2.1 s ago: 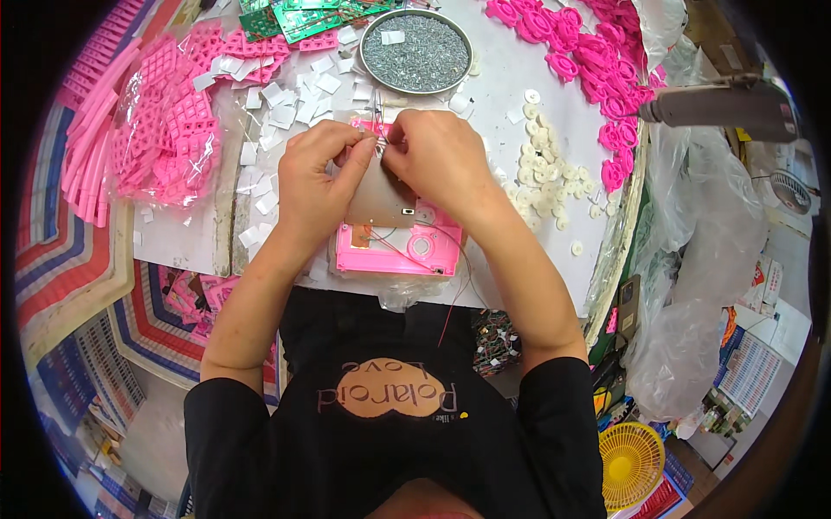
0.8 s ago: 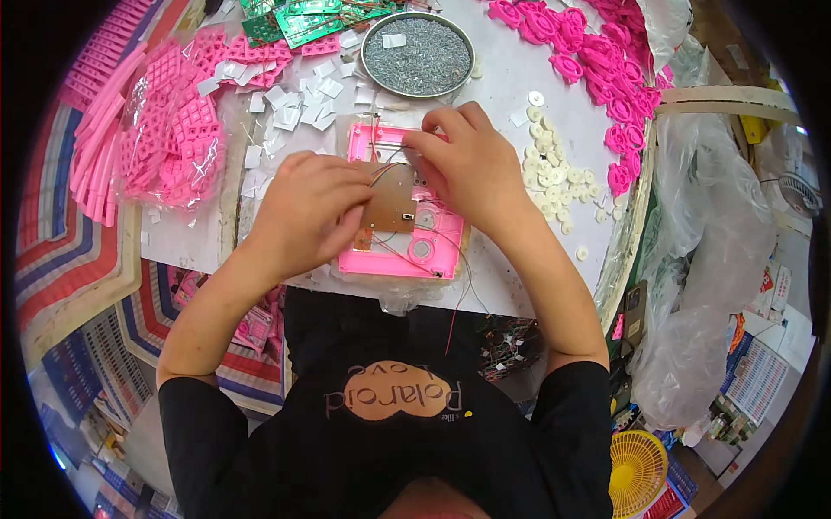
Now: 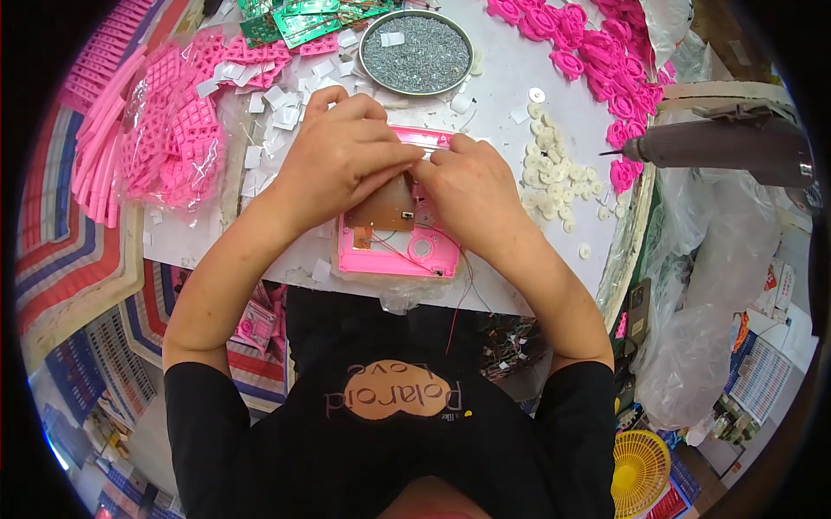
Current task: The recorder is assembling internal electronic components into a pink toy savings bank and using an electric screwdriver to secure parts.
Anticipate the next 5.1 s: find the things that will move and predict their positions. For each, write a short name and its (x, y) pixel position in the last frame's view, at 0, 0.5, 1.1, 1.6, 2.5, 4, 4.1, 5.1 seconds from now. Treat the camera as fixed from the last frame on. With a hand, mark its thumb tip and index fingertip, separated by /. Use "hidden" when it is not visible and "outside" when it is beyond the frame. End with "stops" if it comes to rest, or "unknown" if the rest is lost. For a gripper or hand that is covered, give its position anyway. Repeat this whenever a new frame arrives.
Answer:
left hand: (393, 160)/(409, 144) (389, 153)/(394, 145) (410, 171)/(407, 169) (408, 183)/(410, 173) (410, 158)/(405, 151) (386, 144)/(386, 128) (387, 148)/(386, 134) (384, 173)/(383, 165)
right hand: (427, 185)/(422, 174) (423, 196)/(428, 192) (433, 210)/(438, 202) (434, 212)/(435, 203) (437, 188)/(434, 178) (415, 165)/(427, 151) (409, 163)/(423, 150) (418, 32)/(420, 9)

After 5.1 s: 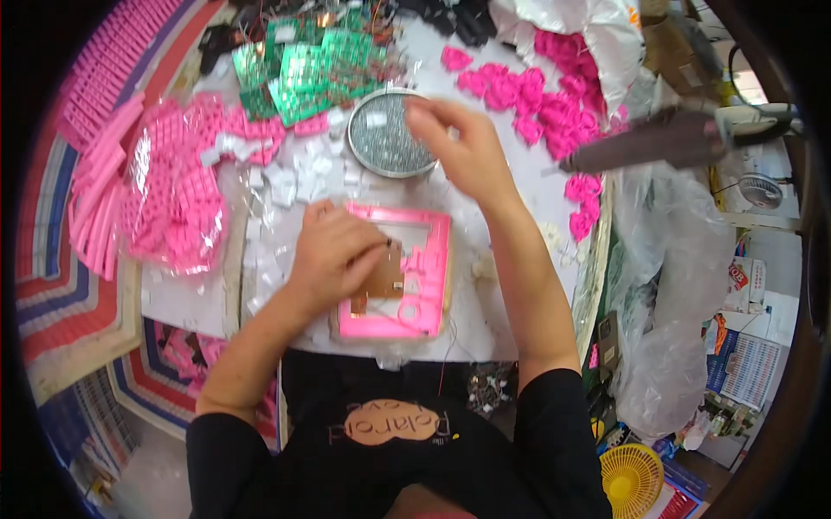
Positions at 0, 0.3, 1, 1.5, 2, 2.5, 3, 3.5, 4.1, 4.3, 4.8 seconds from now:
black plastic mechanism: hidden hidden hidden (426, 277) (406, 269) (400, 264) (393, 267) stops
left hand: (375, 250)/(375, 243) (384, 265)/(384, 258) (380, 252)/(380, 243) (369, 230)/(370, 221) (377, 255)/(384, 243) (377, 256)/(386, 245) (376, 265)/(384, 248) (388, 254)/(383, 245) (392, 252)/(383, 244) (392, 252)/(383, 245) (387, 253)/(377, 247)
right hand: (404, 122)/(404, 96) outside (411, 8)/outside (433, 234)/(446, 225) (417, 286)/(424, 247) (419, 289)/(413, 243) (418, 286)/(403, 260) (419, 286)/(407, 259) (423, 289)/(414, 262) (425, 286)/(416, 262) (426, 283)/(410, 259)

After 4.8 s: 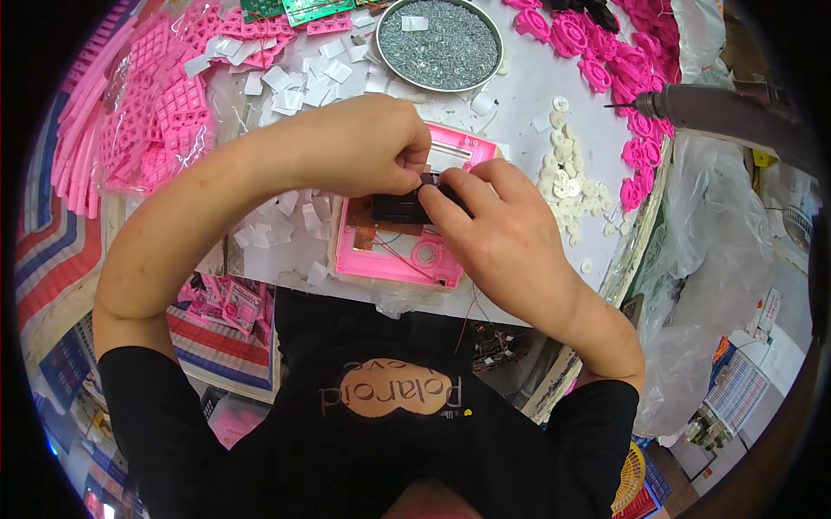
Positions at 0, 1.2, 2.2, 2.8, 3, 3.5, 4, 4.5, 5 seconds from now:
black plastic mechanism: (410, 206) (407, 202) (404, 205) (418, 200) (418, 200) (418, 200) (418, 200) (444, 200) (438, 201)
electric screwdriver: (734, 117) (734, 117) (734, 117) (734, 117) (693, 86) (695, 115) (694, 95) (704, 300) (684, 314)
left hand: (408, 182)/(396, 172) (398, 186)/(394, 174) (400, 180)/(390, 172) (439, 58)/(424, 54) (442, 62)/(442, 50) (442, 67)/(447, 63) (449, 53)/(446, 48) (428, 221)/(429, 213) (425, 221)/(422, 211)
right hand: (453, 227)/(438, 193) (443, 223)/(427, 191) (449, 229)/(429, 187) (691, 132)/(713, 85) (682, 52)/outside (630, 86)/(609, 29) (588, 66)/(583, 20) (624, 312)/(665, 204) (576, 354)/(635, 261)

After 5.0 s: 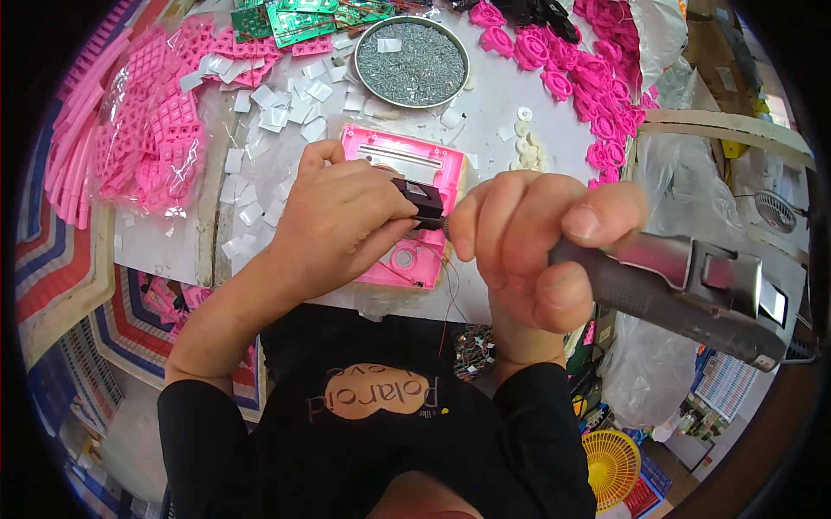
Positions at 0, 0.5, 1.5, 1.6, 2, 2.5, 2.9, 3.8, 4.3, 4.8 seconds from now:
black plastic mechanism: (413, 204) (402, 208) (400, 208) (403, 208) (406, 209) (393, 209) (379, 215) (414, 163) (398, 160) (404, 152)
electric screwdriver: (643, 275) (641, 240) (604, 216) (611, 216) (614, 221) (599, 222) (572, 248) (711, 68) stops
left hand: (402, 224)/(399, 214) (370, 238)/(376, 195) (371, 234)/(382, 199) (373, 235)/(384, 200) (372, 234)/(389, 199) (370, 235)/(378, 196) (371, 232)/(383, 188) (377, 215)/(368, 146) (370, 210)/(378, 148) (366, 212)/(378, 148)
right hand: (540, 305)/(579, 219) (560, 234)/(582, 156) (447, 191)/(475, 124) (457, 189)/(486, 122) (468, 192)/(502, 123) (427, 205)/(449, 136) (380, 201)/(410, 166) (430, 132)/(436, 151) (423, 190)/(422, 155) (434, 177)/(423, 148)

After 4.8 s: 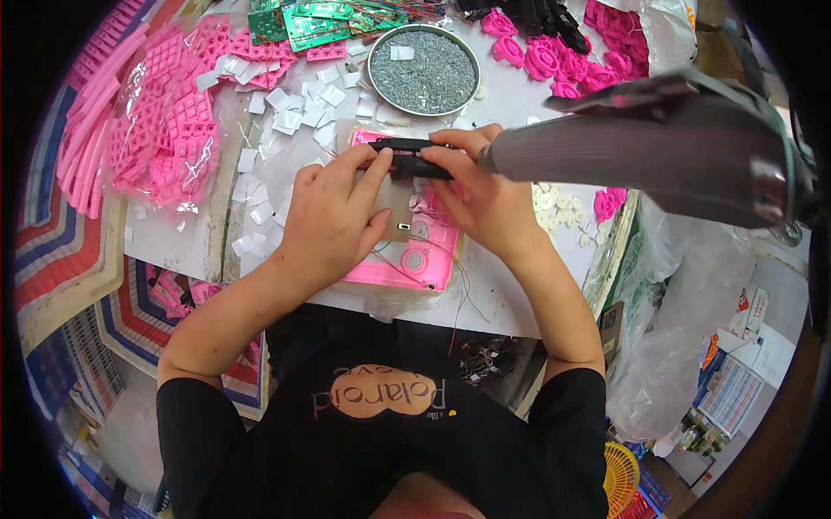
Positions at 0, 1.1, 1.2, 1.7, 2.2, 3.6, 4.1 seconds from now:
pink toy bank panel: (403, 214) (403, 214) (403, 214) (403, 214) (403, 214) (184, 354) hidden
black plastic mechanism: (413, 158) (423, 161) (423, 161) (423, 161) (423, 161) (173, 316) hidden
electric screwdriver: (643, 149) (643, 149) (692, 80) (670, 152) (655, 234) (607, 49) (607, 49)
pink plastic knob: (565, 90) (565, 90) (565, 90) (565, 90) (565, 90) (565, 90) (532, 142)
left hand: (375, 216)/(387, 154) (432, 88)/(427, 75) (433, 88)/(428, 78) (447, 122)/(441, 114) (420, 201)/(424, 187) (171, 323)/(167, 303) (259, 337)/(252, 315)
right hand: (442, 184)/(431, 155) (720, 92)/(736, 82) (689, 65)/(691, 44) (597, 136)/(591, 71) (558, 217)/(570, 146) (526, 113)/(539, 109) (538, 147)/(534, 133)

